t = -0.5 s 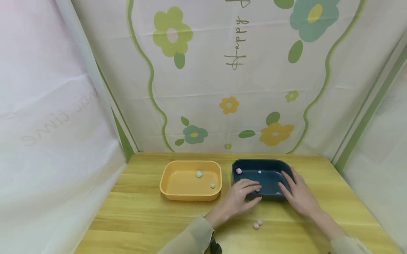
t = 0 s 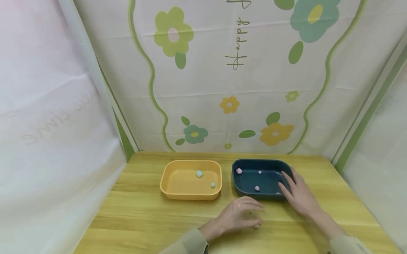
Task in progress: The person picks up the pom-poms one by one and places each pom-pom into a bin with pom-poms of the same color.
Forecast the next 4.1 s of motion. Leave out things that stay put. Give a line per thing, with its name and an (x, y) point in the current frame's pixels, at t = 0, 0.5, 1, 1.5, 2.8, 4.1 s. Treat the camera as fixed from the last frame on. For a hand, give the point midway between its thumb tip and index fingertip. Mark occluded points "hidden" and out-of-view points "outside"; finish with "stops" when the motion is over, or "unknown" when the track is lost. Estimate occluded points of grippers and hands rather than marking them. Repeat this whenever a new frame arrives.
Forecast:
pink pom-pom: (256, 226) (256, 226) (256, 226) (256, 225) (253, 194) (254, 177)
left hand: (265, 219) (260, 229) (258, 233) (261, 229) (254, 196) (257, 179)

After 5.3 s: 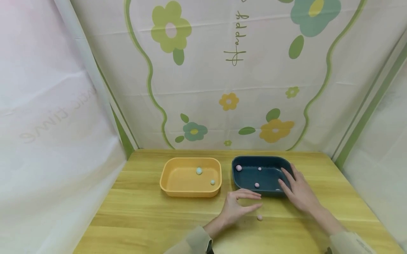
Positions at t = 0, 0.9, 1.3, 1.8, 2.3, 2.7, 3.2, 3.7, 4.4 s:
pink pom-pom: (259, 217) (259, 217) (260, 216) (258, 215) (255, 210) (252, 205) (251, 198) (255, 189) (257, 176)
left hand: (262, 204) (265, 216) (263, 219) (262, 218) (258, 213) (254, 207) (253, 200) (257, 191) (260, 177)

